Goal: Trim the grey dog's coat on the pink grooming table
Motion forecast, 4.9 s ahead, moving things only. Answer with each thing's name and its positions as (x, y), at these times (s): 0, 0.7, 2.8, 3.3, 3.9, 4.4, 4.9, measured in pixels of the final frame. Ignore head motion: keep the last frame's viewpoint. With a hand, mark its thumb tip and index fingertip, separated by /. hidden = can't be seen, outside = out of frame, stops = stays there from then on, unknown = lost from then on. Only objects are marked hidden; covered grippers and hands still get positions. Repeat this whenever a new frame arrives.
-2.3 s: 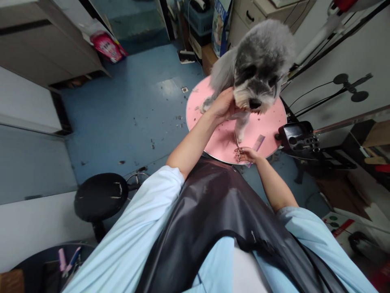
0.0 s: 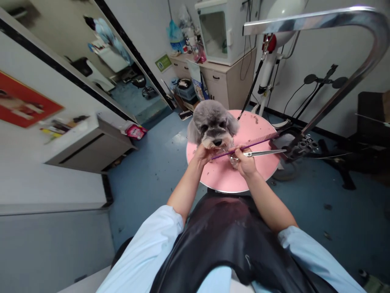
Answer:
purple grooming comb: (244, 146) (243, 169) stops
silver grooming scissors: (256, 154) (252, 164) (228, 170) (231, 151) (233, 161) (235, 171) (234, 145)
right hand: (232, 146)/(235, 149) (246, 165)/(247, 171) (240, 189)/(228, 181) (246, 164)/(236, 163) (245, 176)/(239, 173) (236, 172)/(239, 177) (234, 158)/(232, 154)

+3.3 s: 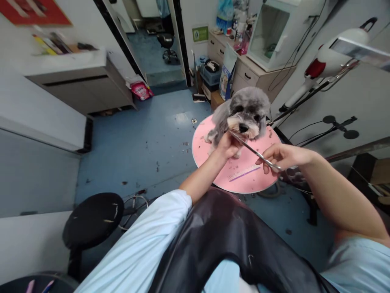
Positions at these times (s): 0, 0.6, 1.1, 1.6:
silver grooming scissors: (256, 152) (248, 162) (234, 172) (254, 148)
right hand: (271, 170)/(253, 165) (255, 180)/(248, 175) (235, 173)/(235, 178) (249, 159)/(248, 156)

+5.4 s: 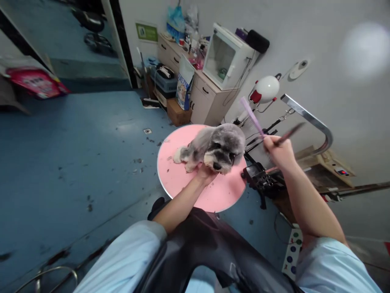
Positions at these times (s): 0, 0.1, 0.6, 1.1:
purple grooming comb: (253, 118) (240, 136) (233, 140) (229, 140)
silver grooming scissors: (286, 136) (274, 145) (265, 142) (248, 133)
right hand: (258, 142)/(264, 153) (256, 144)/(263, 155) (252, 141)/(261, 151) (247, 134)/(255, 137)

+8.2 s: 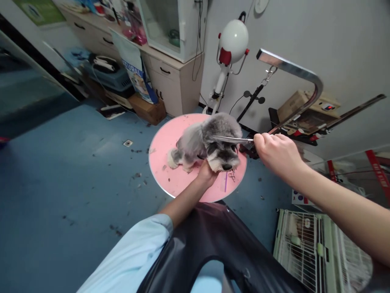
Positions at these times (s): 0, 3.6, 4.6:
grey dog: (208, 143) hidden (203, 137)
purple grooming comb: (225, 181) (233, 151) (232, 145)
long steel grooming shears: (238, 140) (220, 188) hidden
right hand: (262, 141)/(258, 146) (226, 171)/(223, 175) (227, 166)/(221, 164)

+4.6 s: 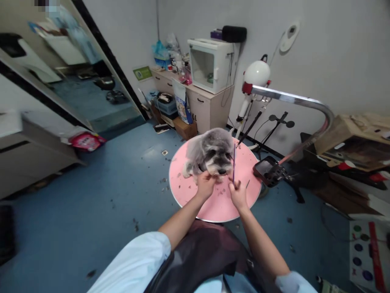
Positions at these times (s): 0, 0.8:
left hand: (219, 174)/(216, 177) (138, 214)/(140, 217)
right hand: (229, 185)/(225, 183) (199, 211)/(197, 208)

